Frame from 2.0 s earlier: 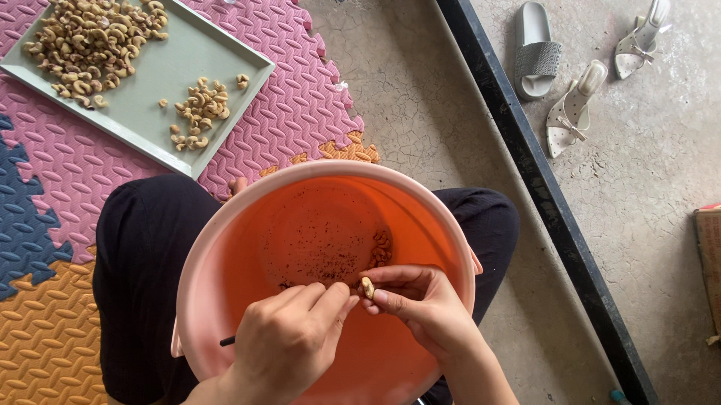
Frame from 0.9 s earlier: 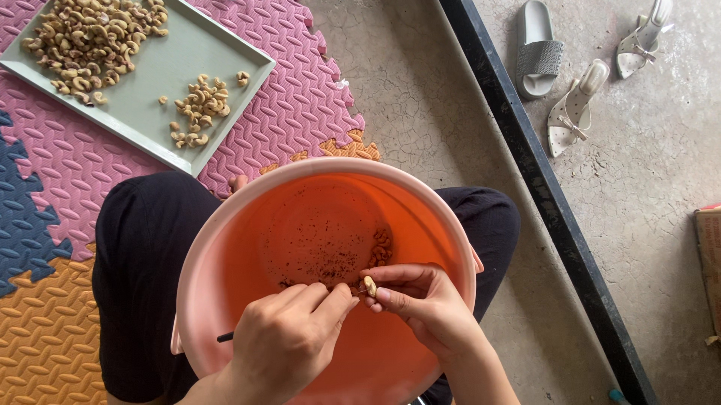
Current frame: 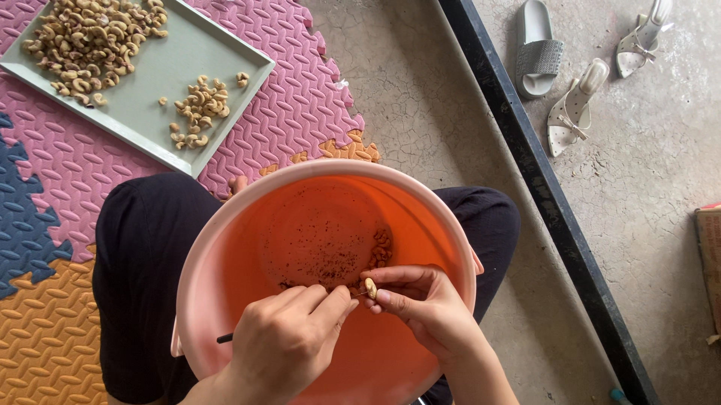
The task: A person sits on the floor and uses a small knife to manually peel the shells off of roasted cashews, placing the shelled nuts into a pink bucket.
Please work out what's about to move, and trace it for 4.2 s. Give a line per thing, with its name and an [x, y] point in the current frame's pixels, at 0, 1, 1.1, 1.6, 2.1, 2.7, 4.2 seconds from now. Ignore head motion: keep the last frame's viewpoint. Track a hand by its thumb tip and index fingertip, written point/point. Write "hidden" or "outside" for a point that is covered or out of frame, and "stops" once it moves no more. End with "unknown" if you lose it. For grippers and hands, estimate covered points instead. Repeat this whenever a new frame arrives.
left hand: [350, 299]/[344, 296] [352, 296]/[343, 289] [342, 285]/[341, 294] [351, 297]/[338, 306] [357, 301]/[342, 311] [354, 301]/[338, 312] [340, 291]/[334, 299]
right hand: [375, 299]/[367, 280] [377, 296]/[367, 279] [378, 295]/[369, 277] [377, 290]/[372, 269] [371, 304]/[365, 271] [367, 306]/[360, 277] [376, 292]/[365, 265]

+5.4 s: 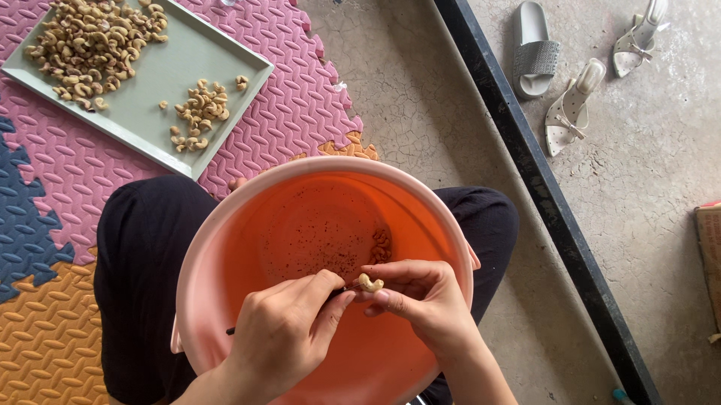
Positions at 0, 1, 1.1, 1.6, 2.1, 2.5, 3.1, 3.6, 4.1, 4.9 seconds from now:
left hand: [347, 293]/[336, 299] [348, 296]/[335, 305] [346, 294]/[333, 306] [346, 297]/[329, 310] [348, 298]/[332, 312] [346, 296]/[355, 271] [328, 297]/[360, 271] [326, 299]/[363, 273] [331, 292]/[365, 274] [332, 289]/[345, 255]

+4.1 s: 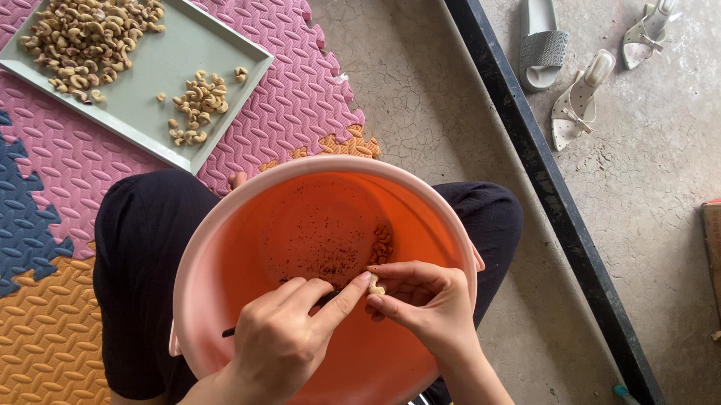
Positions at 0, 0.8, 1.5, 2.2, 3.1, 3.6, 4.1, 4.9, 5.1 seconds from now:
small black-handled knife: [229, 332] [224, 330] [231, 338] [219, 334] [334, 370] [267, 368] [234, 334] [239, 328] [238, 324]
left hand: [330, 293]/[365, 274] [331, 290]/[345, 255] [344, 303]/[334, 304] [334, 290]/[325, 296] [395, 381]/[397, 379] [322, 383]/[328, 391] [289, 337]/[306, 347] [293, 337]/[307, 347] [293, 331]/[308, 342]
right hand: [371, 301]/[370, 273] [373, 290]/[373, 259] [365, 298]/[364, 269] [364, 299]/[359, 277] [298, 155]/[300, 159] [351, 315]/[383, 312] [384, 278]/[381, 275] [376, 255]/[379, 258] [387, 247]/[382, 250]

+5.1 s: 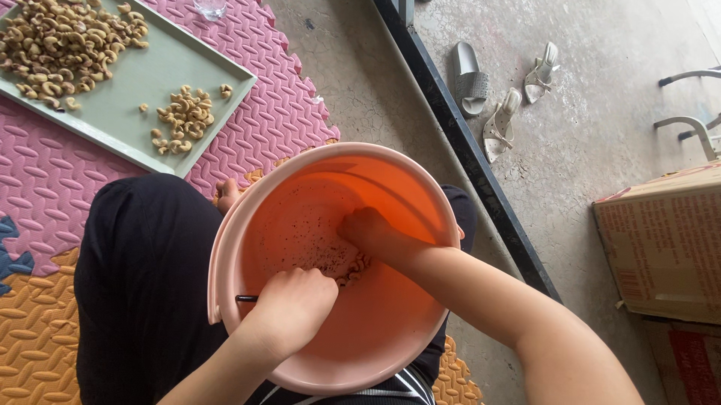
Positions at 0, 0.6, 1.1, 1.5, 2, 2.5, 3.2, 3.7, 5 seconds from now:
small black-handled knife: [247, 298] [248, 298] [247, 298] [253, 266] [276, 258] [274, 271] [298, 260] [305, 252] hidden
cashew nut: hidden hidden hidden [378, 237] [387, 229] [386, 226] [383, 226] [390, 225] [391, 229]
left hand: [299, 300]/[312, 310] [300, 301]/[313, 311] [298, 302]/[311, 313] [369, 256]/[367, 248] [359, 229]/[386, 200] [359, 244]/[382, 206] [372, 225]/[381, 199] [378, 231]/[394, 207] [377, 234]/[393, 208]
right hand: [363, 238]/[359, 241] [366, 250]/[361, 257] [366, 258]/[368, 257] [388, 241]/[373, 227] [393, 226]/[374, 220] [395, 228]/[386, 221] [390, 237]/[384, 219] [392, 235]/[386, 215] [392, 240]/[387, 222]

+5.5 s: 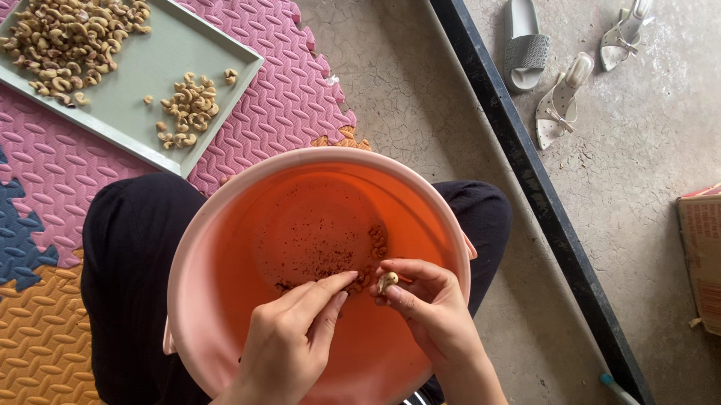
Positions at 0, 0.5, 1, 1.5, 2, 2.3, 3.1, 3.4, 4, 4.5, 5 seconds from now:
small black-handled knife: [240, 360] [244, 353] [253, 359] [253, 358] [253, 357] [260, 362] [254, 355] stops
left hand: [340, 298]/[352, 272] [348, 306]/[368, 275] [353, 305]/[371, 277] [353, 304]/[372, 276] [354, 305]/[373, 275] [354, 305]/[373, 274] [356, 308]/[375, 278] [355, 309]/[376, 278] [353, 307]/[377, 278] [353, 305]/[374, 279] [358, 309]/[374, 280]

